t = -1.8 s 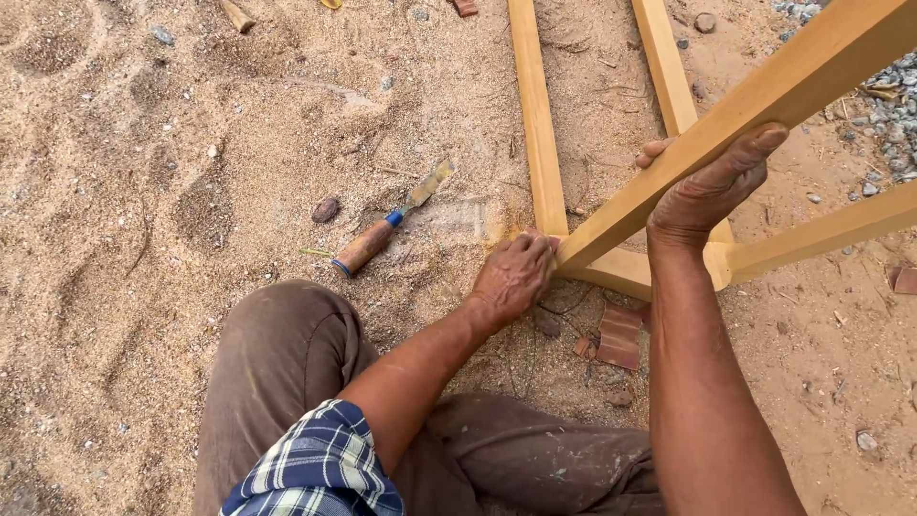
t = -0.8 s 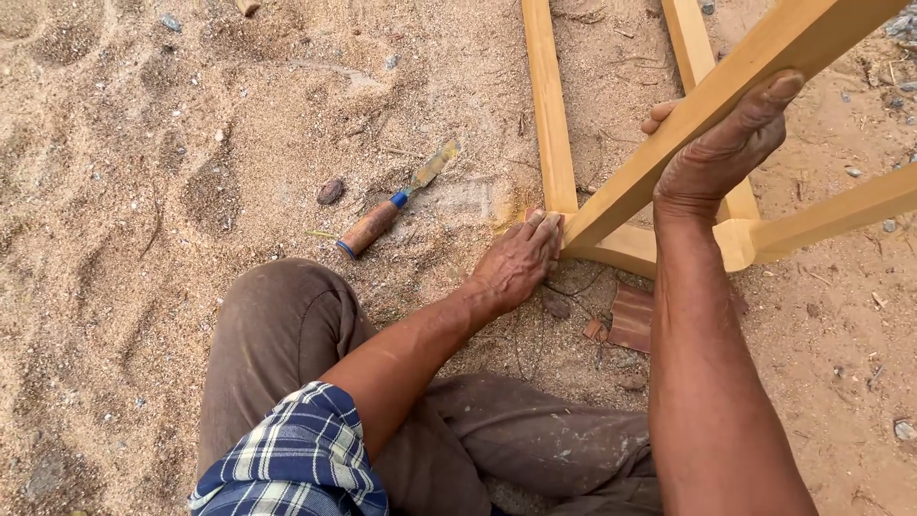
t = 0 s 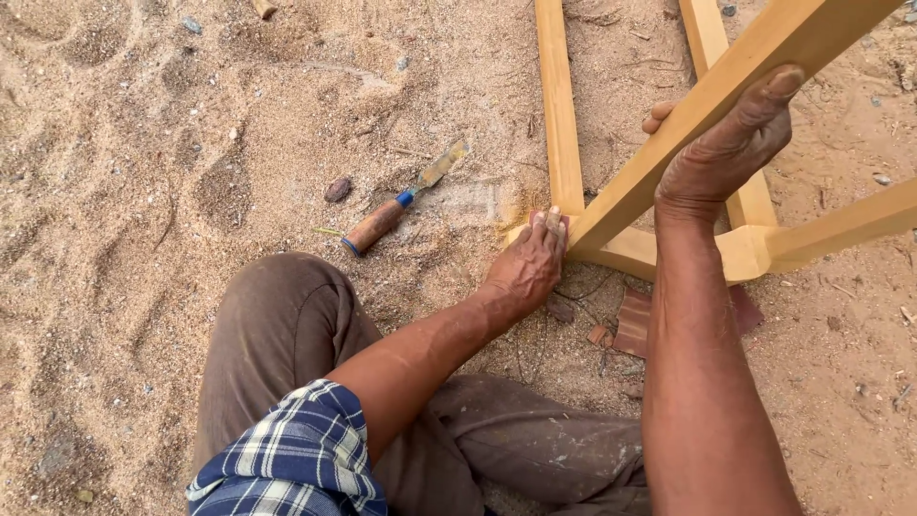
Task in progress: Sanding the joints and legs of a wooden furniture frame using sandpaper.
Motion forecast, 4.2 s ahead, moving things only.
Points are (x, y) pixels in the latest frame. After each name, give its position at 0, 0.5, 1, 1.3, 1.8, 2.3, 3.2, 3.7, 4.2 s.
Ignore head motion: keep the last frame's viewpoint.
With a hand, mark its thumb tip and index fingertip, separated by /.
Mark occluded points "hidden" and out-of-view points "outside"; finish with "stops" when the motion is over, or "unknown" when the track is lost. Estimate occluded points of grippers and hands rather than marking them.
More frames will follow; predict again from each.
left hand: (542, 251)/(562, 220) (548, 249)/(565, 219) (543, 244)/(564, 216) (547, 236)/(568, 209) (540, 236)/(570, 211) (511, 255)/(547, 231) (520, 242)/(557, 221) (547, 235)/(577, 214) (532, 239)/(576, 223)
right hand: (778, 98)/(714, 87) (789, 90)/(715, 92) (785, 95)/(715, 93) (783, 97)/(719, 91) (773, 98)/(707, 95) (762, 104)/(707, 85) (748, 101)/(697, 99) (762, 102)/(709, 100) (768, 110)/(694, 122)

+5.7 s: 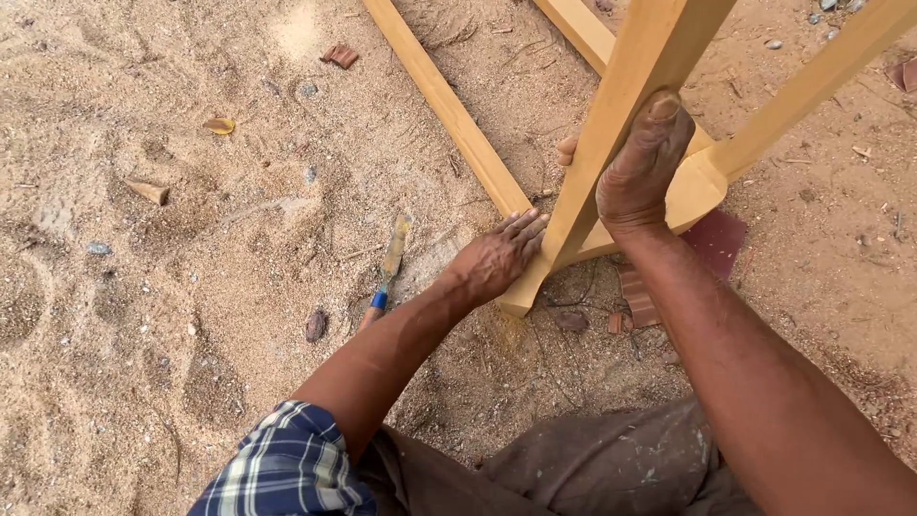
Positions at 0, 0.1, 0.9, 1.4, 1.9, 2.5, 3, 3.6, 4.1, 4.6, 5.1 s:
left hand: (521, 254)/(544, 226) (517, 257)/(541, 229) (515, 258)/(542, 230) (499, 272)/(526, 241) (485, 272)/(515, 238) (506, 251)/(521, 223) (487, 289)/(511, 254) (495, 285)/(501, 245) (513, 257)/(527, 224) (513, 247)/(538, 229) (510, 240)/(542, 221)
right hand: (666, 108)/(599, 111) (664, 107)/(609, 106) (651, 105)/(596, 111) (644, 101)/(593, 109) (614, 118)/(572, 92) (631, 113)/(599, 80) (628, 106)/(586, 86) (622, 121)/(586, 93) (637, 115)/(587, 93) (631, 122)/(603, 88) (646, 116)/(624, 68)

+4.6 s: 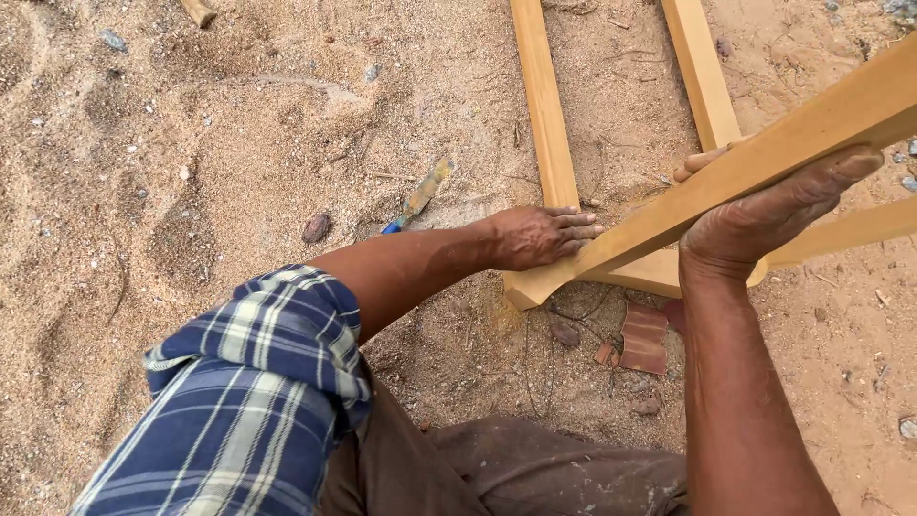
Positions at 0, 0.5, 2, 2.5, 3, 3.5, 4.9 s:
left hand: (562, 248)/(593, 241) (561, 240)/(599, 235) (526, 247)/(580, 241) (548, 266)/(570, 239) (572, 261)/(573, 229) (562, 266)/(578, 230) (551, 270)/(570, 238)
right hand: (825, 189)/(777, 140) (827, 188)/(799, 130) (822, 182)/(780, 132) (841, 169)/(770, 131) (845, 152)/(753, 129) (845, 145)/(765, 134) (852, 150)/(741, 137)

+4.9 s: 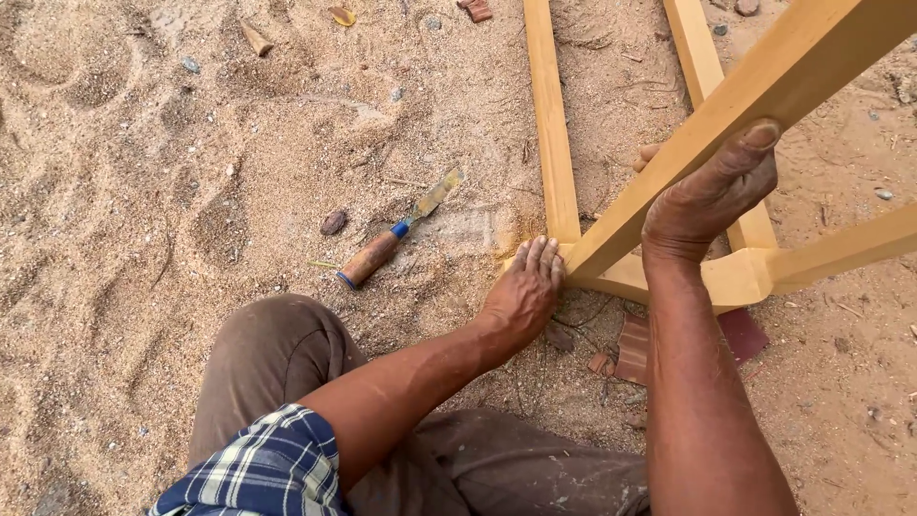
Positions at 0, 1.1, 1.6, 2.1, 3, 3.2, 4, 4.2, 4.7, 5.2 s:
left hand: (534, 276)/(558, 248) (537, 252)/(554, 227) (527, 288)/(549, 258) (519, 302)/(547, 274) (542, 310)/(548, 258) (524, 317)/(555, 258) (540, 313)/(563, 238) (533, 314)/(545, 224) (555, 301)/(537, 214) (556, 307)/(558, 243)
right hand: (766, 136)/(689, 137) (741, 143)/(703, 121) (744, 133)/(680, 129) (756, 141)/(693, 130) (642, 324)/(642, 331) (646, 318)/(646, 326) (641, 319)/(643, 324) (639, 320)/(640, 325) (638, 319)/(640, 326) (641, 327)/(643, 331)

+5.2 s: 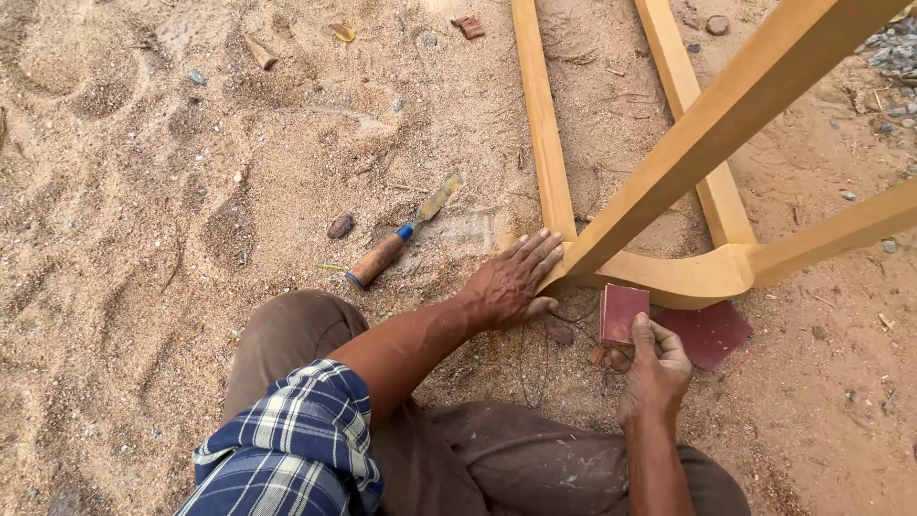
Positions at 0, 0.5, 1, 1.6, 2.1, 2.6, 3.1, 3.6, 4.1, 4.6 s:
small folded maroon sandpaper: (625, 312) (640, 313) (646, 320) (644, 329) (615, 330) (544, 346) (522, 351) (563, 334) (619, 322) (643, 316)
left hand: (560, 305)/(559, 245) (576, 361)/(567, 304) (570, 353)/(556, 291) (545, 323)/(519, 263) (576, 383)/(548, 328) (548, 356)/(541, 356) (510, 333)/(507, 336) (512, 325)/(493, 310) (536, 302)/(510, 264) (530, 302)/(501, 262)
right hand: (641, 320)/(642, 325) (657, 321)/(656, 329) (664, 325)/(660, 330) (677, 330)/(666, 329) (637, 332)/(638, 327) (556, 353)/(555, 349) (514, 378)/(535, 332) (567, 347)/(570, 345) (620, 329)/(644, 307) (616, 326)/(660, 313)

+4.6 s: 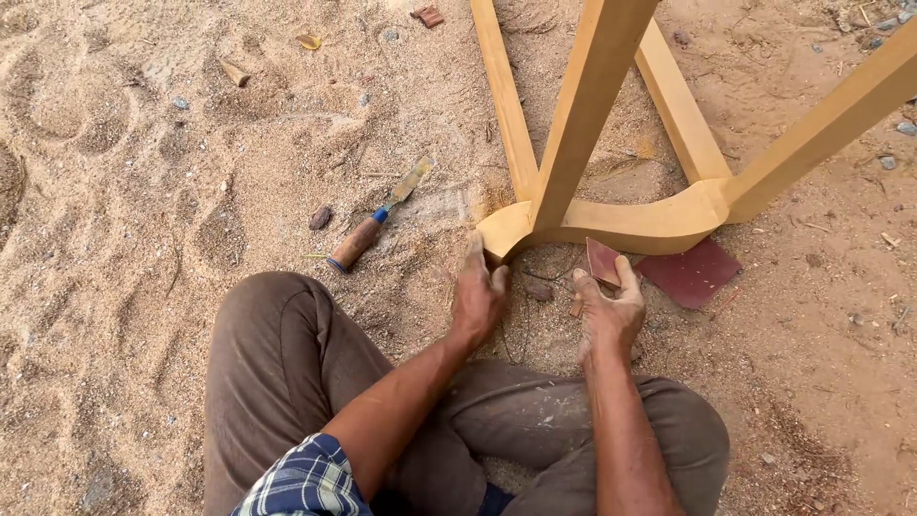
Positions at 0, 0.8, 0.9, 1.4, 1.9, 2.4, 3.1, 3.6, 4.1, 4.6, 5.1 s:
small folded maroon sandpaper: (605, 262) (546, 270) (544, 296) (617, 214) outside outside outside outside outside outside outside
left hand: (502, 266)/(471, 232) (528, 263)/(530, 265) (540, 270)/(531, 266) (574, 164)/(567, 160) outside outside outside outside outside outside outside
right hand: (577, 275)/(624, 257) (562, 286)/(564, 267) (539, 298)/(545, 274) (611, 234)/(624, 192) outside outside outside outside outside outside outside

